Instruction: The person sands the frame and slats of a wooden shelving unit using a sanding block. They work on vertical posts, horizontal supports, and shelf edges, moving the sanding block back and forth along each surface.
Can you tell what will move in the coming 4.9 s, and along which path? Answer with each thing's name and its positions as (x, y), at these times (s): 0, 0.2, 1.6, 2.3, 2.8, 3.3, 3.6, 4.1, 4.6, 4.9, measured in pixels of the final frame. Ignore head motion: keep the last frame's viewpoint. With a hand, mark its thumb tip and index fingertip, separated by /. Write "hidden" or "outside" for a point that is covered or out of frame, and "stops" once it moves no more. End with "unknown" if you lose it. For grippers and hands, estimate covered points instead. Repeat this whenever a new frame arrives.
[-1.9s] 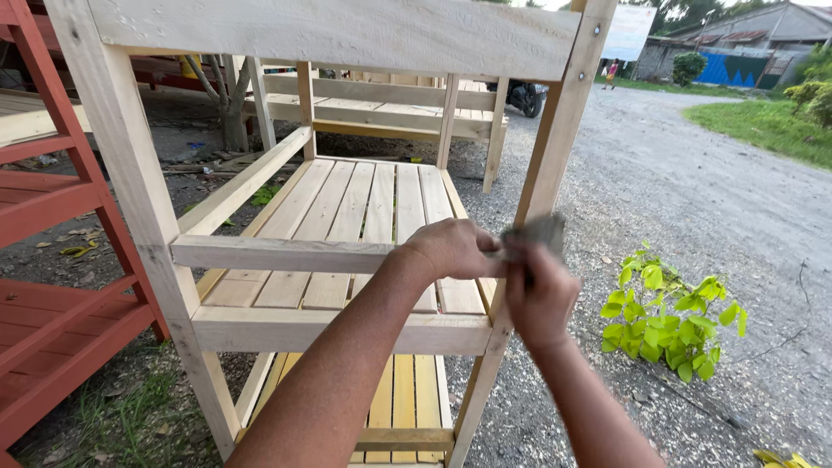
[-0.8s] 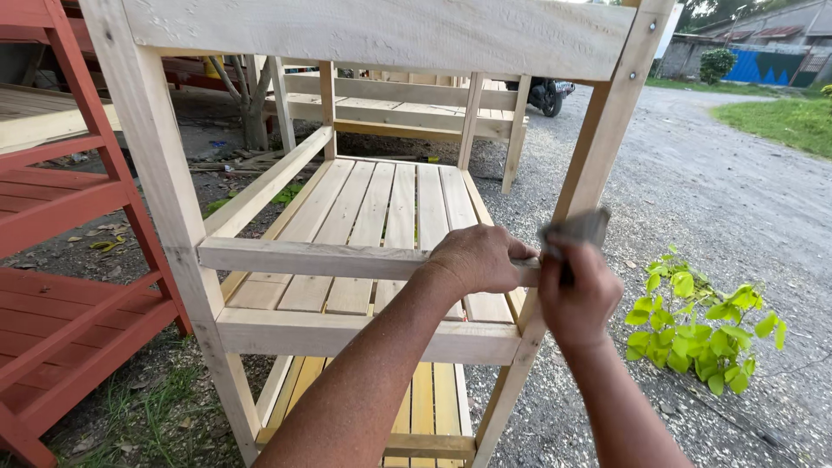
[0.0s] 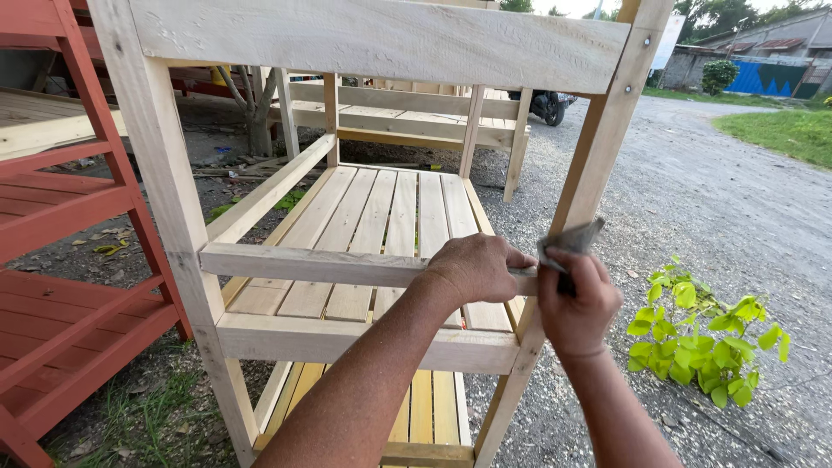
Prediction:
dark gray sandpaper sheet: (571, 246) (557, 274) (560, 254) (569, 243) (585, 250) (578, 251) (554, 313) (555, 313) (555, 281) (533, 367)
left hand: (518, 290)/(533, 269) (523, 288)/(534, 271) (517, 289)/(528, 268) (510, 289)/(534, 269) (499, 285)/(535, 268) (496, 288)/(535, 269) (498, 286)/(535, 267) (499, 285)/(534, 268) (512, 286)/(535, 268) (498, 286)/(535, 266)
right hand: (547, 273)/(551, 272) (546, 281)/(548, 278) (545, 258)/(550, 251) (560, 263)/(556, 256) (580, 262)/(582, 259) (573, 273)/(574, 270) (555, 308)/(559, 302) (529, 329)/(523, 318) (551, 312)/(542, 298) (528, 386)/(517, 369)

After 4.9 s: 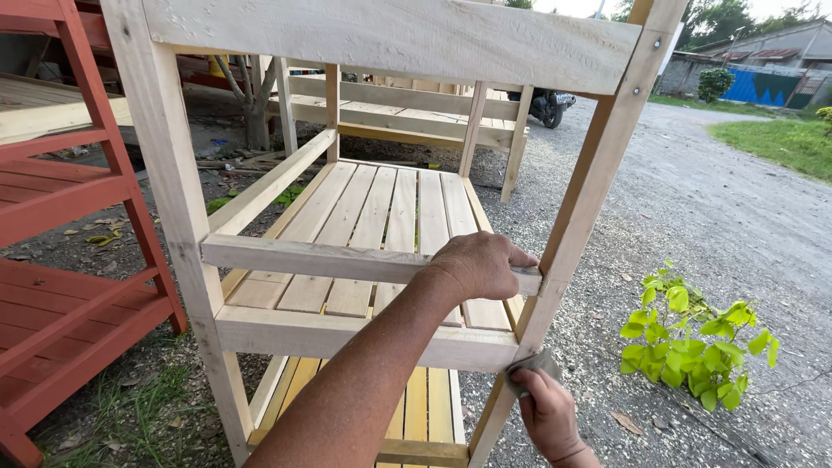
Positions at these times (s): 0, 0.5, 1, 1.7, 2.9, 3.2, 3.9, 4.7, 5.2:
dark gray sandpaper sheet: (532, 368) (548, 324) (578, 227) (609, 204) (620, 176) (650, 104) (565, 95) (520, 20) (402, 7)
left hand: (501, 285)/(538, 267) (500, 285)/(536, 267) (506, 264)/(528, 261) (509, 263)/(521, 267) (506, 235)/(530, 218) (509, 221)/(536, 199) (555, 108)/(554, 88) (532, 60)/(587, 3) (449, 23)/outside
right hand: (526, 386)/(516, 369) (536, 341)/(531, 329) (563, 245)/(560, 237) (556, 207)/(550, 203) (592, 188)/(591, 165) (629, 133)/(627, 127) (645, 40)/(623, 19) outside outside/(663, 7)

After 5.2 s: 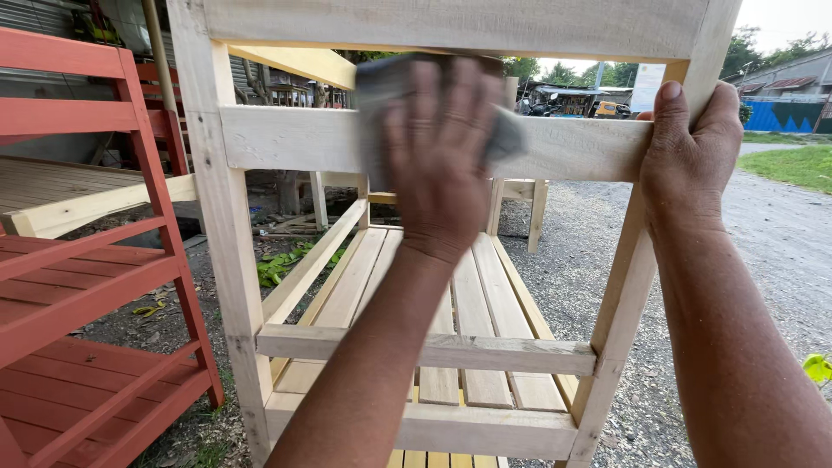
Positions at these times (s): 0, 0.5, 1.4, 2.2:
dark gray sandpaper sheet: (435, 120) (408, 120) (663, 102) (690, 85)
left hand: (478, 128)/(488, 78) (444, 118)/(436, 64) (735, 97)/(687, 51) (725, 103)/(760, 38)
right hand: (674, 88)/(677, 96) (789, 89)/(673, 72) outside/(696, 84) outside/(761, 76)

